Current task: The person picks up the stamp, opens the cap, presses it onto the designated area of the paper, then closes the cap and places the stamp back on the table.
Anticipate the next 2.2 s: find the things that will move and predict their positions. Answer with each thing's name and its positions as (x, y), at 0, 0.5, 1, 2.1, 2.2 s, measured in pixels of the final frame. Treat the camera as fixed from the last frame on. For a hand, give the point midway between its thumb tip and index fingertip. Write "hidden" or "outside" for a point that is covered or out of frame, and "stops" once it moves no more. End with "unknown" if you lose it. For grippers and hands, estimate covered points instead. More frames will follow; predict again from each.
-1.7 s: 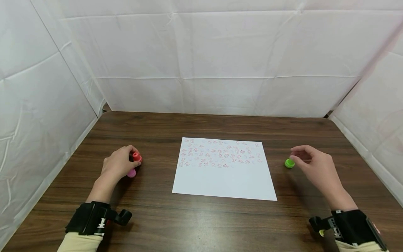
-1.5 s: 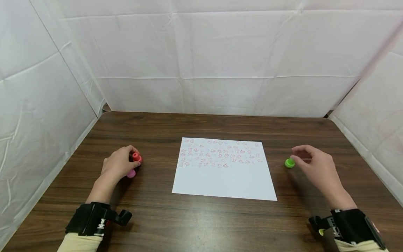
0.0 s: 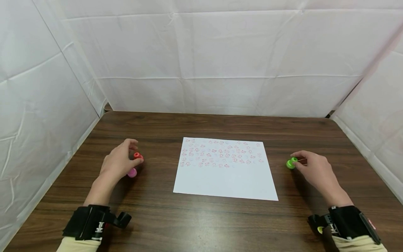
green stamp: (292, 162) (292, 160) (289, 155) (271, 146) (269, 146)
green stamp cap: (290, 167) (288, 163) (284, 158) (264, 146) (262, 146)
left hand: (144, 150) (146, 144) (153, 139) (182, 141) (184, 142)
right hand: (290, 159) (290, 156) (287, 152) (271, 145) (269, 146)

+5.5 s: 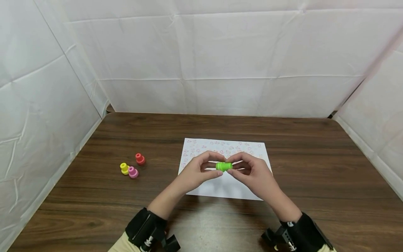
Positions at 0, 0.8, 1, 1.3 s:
green stamp: (225, 167) (226, 165) (226, 165) (234, 158)
green stamp cap: (218, 167) (219, 165) (219, 164) (213, 158)
left hand: (224, 165) (223, 164) (222, 164) (216, 158)
right hand: (228, 166) (228, 164) (228, 163) (236, 157)

